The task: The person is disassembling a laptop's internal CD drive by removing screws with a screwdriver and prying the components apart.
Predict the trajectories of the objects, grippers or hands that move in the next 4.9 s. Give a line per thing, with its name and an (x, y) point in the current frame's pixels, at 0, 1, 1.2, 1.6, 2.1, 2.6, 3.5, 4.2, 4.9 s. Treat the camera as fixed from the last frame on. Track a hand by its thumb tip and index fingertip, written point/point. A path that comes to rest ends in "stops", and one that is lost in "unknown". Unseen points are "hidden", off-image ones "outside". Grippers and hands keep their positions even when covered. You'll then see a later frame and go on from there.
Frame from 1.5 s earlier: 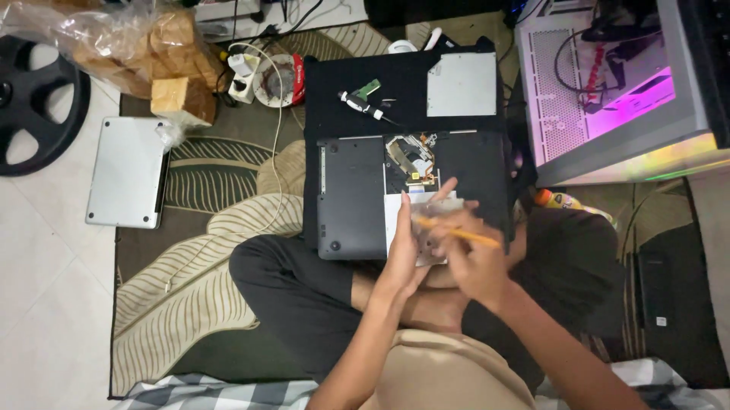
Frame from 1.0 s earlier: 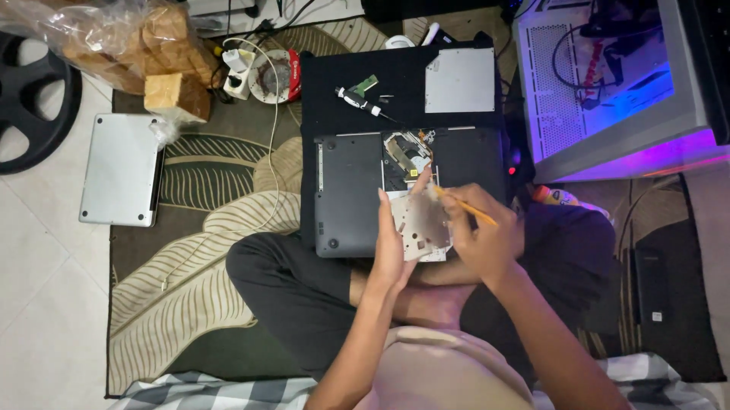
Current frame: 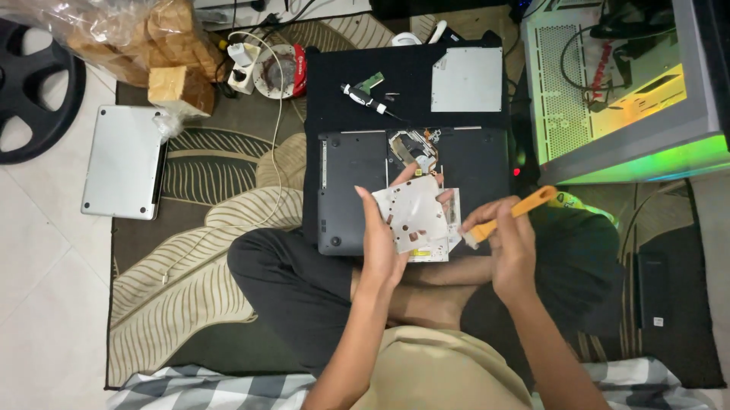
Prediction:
orange-handled brush: (510, 215) (491, 229) (490, 230) (494, 228) (487, 238) (438, 234) (440, 257) (504, 209) (499, 196)
perforated metal cover plate: (411, 213) (426, 216) (425, 216) (429, 212) (402, 213) (425, 212) (390, 213) (436, 234) (429, 225)
left hand: (352, 189)/(414, 163) (460, 217)/(430, 188) (417, 197)/(420, 191) (437, 214)/(407, 181) (357, 185)/(417, 172) (399, 182)/(442, 178) (345, 205)/(381, 182) (411, 213)/(440, 193) (400, 216)/(424, 191)
right hand: (510, 201)/(485, 219) (456, 228)/(456, 248) (454, 230)/(452, 252) (463, 226)/(462, 235) (482, 236)/(453, 232) (415, 226)/(407, 228) (429, 258)/(409, 250) (481, 209)/(463, 212) (485, 192)/(470, 202)

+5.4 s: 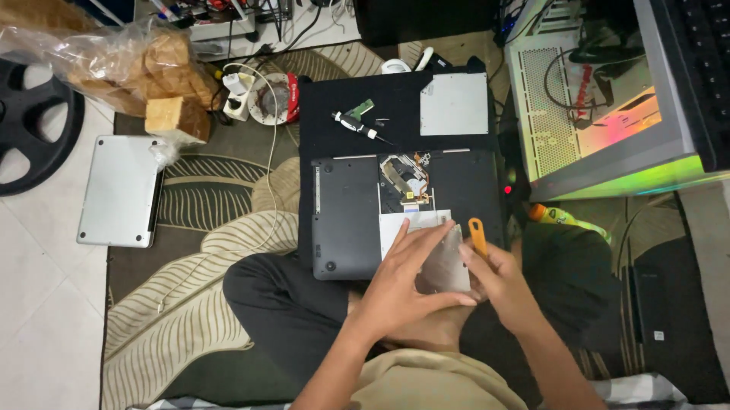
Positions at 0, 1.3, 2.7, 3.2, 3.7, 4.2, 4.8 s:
orange-handled brush: (479, 241) (511, 86) (473, 87) (395, 99) (370, 95) (461, 80) (467, 124)
perforated metal cover plate: (445, 262) (469, 106) (433, 107) (431, 106) stops
small green circuit board: (359, 109) (359, 109) (359, 109) (359, 109) (361, 109) (431, 95) (427, 101)
left hand: (470, 303)/(453, 225) (366, 189)/(364, 191) stops
right hand: (464, 251)/(464, 268) (495, 93)/(497, 87) (461, 103)/(463, 90) (392, 110)/(385, 99) (373, 115)/(375, 103) (445, 101)/(444, 95) (449, 130)/(452, 131)

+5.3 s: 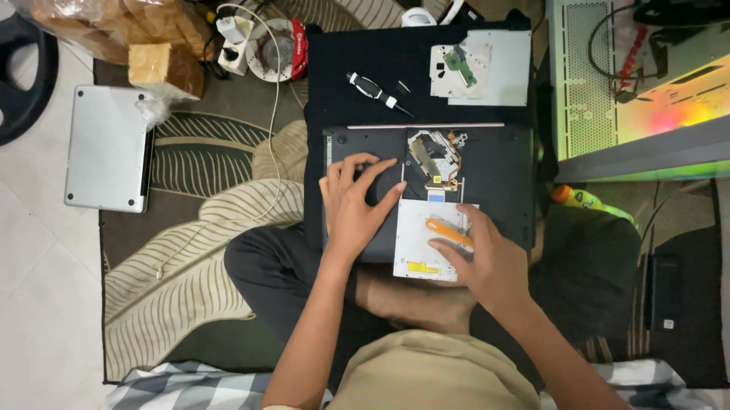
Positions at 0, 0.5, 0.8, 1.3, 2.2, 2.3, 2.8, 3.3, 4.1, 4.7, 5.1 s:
orange-handled brush: (453, 235) (450, 242) (508, 172) (510, 174) (554, 174) (570, 168) (558, 176) (565, 177) (526, 185) (539, 179) (529, 180)
laptop CD drive: (432, 204) (432, 204) (432, 204) (432, 204) (429, 169) (440, 174) (438, 174) (439, 172) (429, 178) stops
left hand: (404, 185)/(395, 165) (406, 186)/(395, 169) (397, 185)/(391, 173) (412, 278)/(442, 243) (336, 191)/(356, 173) (347, 196)/(367, 181) (381, 193)/(381, 164) (376, 194)/(376, 164) (373, 191)/(378, 171) (371, 190)/(378, 171) (377, 196)/(383, 172)
right hand: (437, 244)/(461, 207) (436, 253)/(444, 214) (505, 177)/(505, 179) (508, 175)/(504, 175) (553, 174)/(542, 158) (563, 175)/(545, 173) (515, 177)/(539, 181) (522, 177)/(540, 184) (492, 189)/(512, 197) (509, 182)/(519, 193) (502, 183)/(512, 193)

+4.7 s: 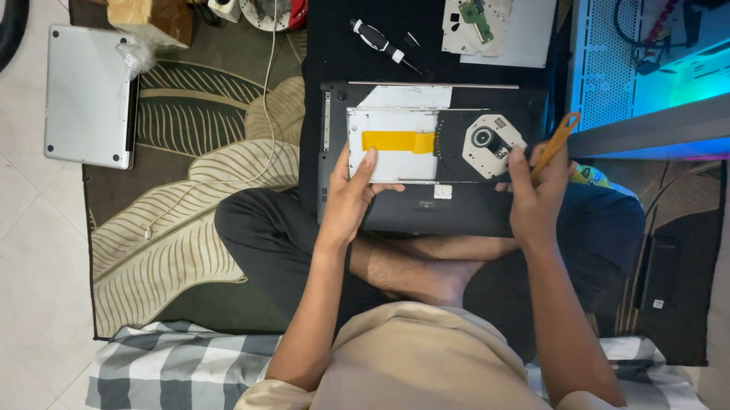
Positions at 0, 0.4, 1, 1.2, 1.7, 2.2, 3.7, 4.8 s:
orange-handled brush: (552, 147) (541, 148) (552, 146) (542, 148) (570, 148) (553, 146) (564, 382) (478, 325)
laptop CD drive: (439, 141) (436, 144) (440, 144) (438, 144) (441, 155) (435, 158) (408, 229) (400, 228)
left hand: (371, 150)/(380, 131) (378, 157)/(385, 131) (377, 156)/(382, 129) (383, 154)/(390, 130) (403, 168)/(389, 147) (411, 170)/(397, 152) (300, 264)/(383, 156) (319, 281)/(405, 182)
right hand: (519, 150)/(528, 162) (511, 151)/(521, 162) (523, 148)/(532, 163) (511, 150)/(525, 164) (523, 152)/(552, 159) (507, 157)/(533, 162) (506, 297)/(495, 273) (454, 302)/(496, 311)

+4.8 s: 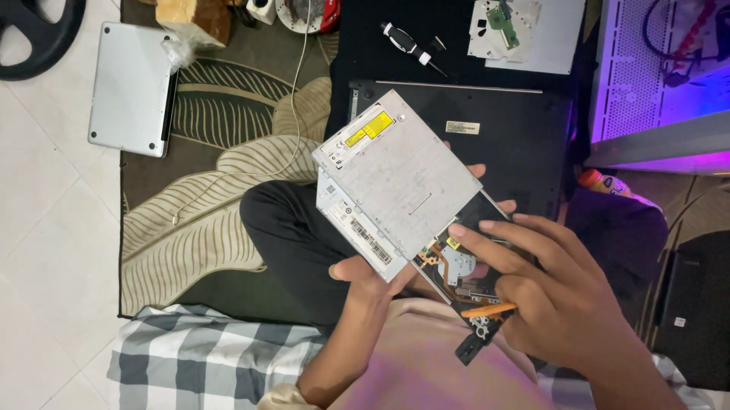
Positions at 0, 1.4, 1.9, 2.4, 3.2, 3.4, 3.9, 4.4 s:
orange-handled brush: (493, 310) (612, 197) (614, 199) (602, 196) (589, 199) (583, 199) (583, 196) (612, 194)
laptop CD drive: (420, 216) (459, 182) (460, 182) (467, 183) (474, 189) (476, 190) (470, 187) (466, 183)
left hand: (340, 261)/(426, 175) (412, 205)/(408, 183) (416, 204)/(410, 179) (423, 207)/(423, 185) (413, 205)/(432, 191) (415, 215)/(405, 198) (408, 204)/(435, 197) (387, 200)/(408, 186)
right hand: (470, 287)/(511, 297) (542, 209)/(586, 216) (536, 209)/(587, 216) (527, 208)/(575, 216) (517, 204)/(563, 216) (512, 204)/(560, 216) (510, 204)/(557, 217) (536, 199)/(582, 215)

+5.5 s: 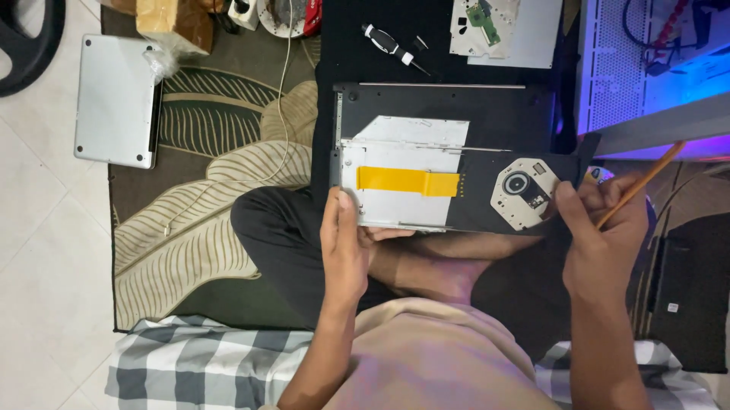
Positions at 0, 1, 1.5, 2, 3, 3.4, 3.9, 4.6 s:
orange-handled brush: (639, 184) (625, 184) (608, 159) (563, 160) (530, 155) (531, 155) stops
laptop CD drive: (459, 183) (452, 180) (454, 208) (463, 196) (448, 185) stops
left hand: (346, 197)/(370, 194) (352, 194)/(373, 194) (351, 232)/(362, 233) (400, 241)/(422, 260) (451, 154)/(431, 98) (453, 163)/(429, 99) (450, 160)/(428, 99) (446, 160)/(428, 99)
right hand: (562, 191)/(606, 206) (555, 190)/(592, 205) (547, 160)/(578, 165) (501, 174)/(539, 171) (485, 169)/(512, 168) (483, 165)/(513, 168) stops

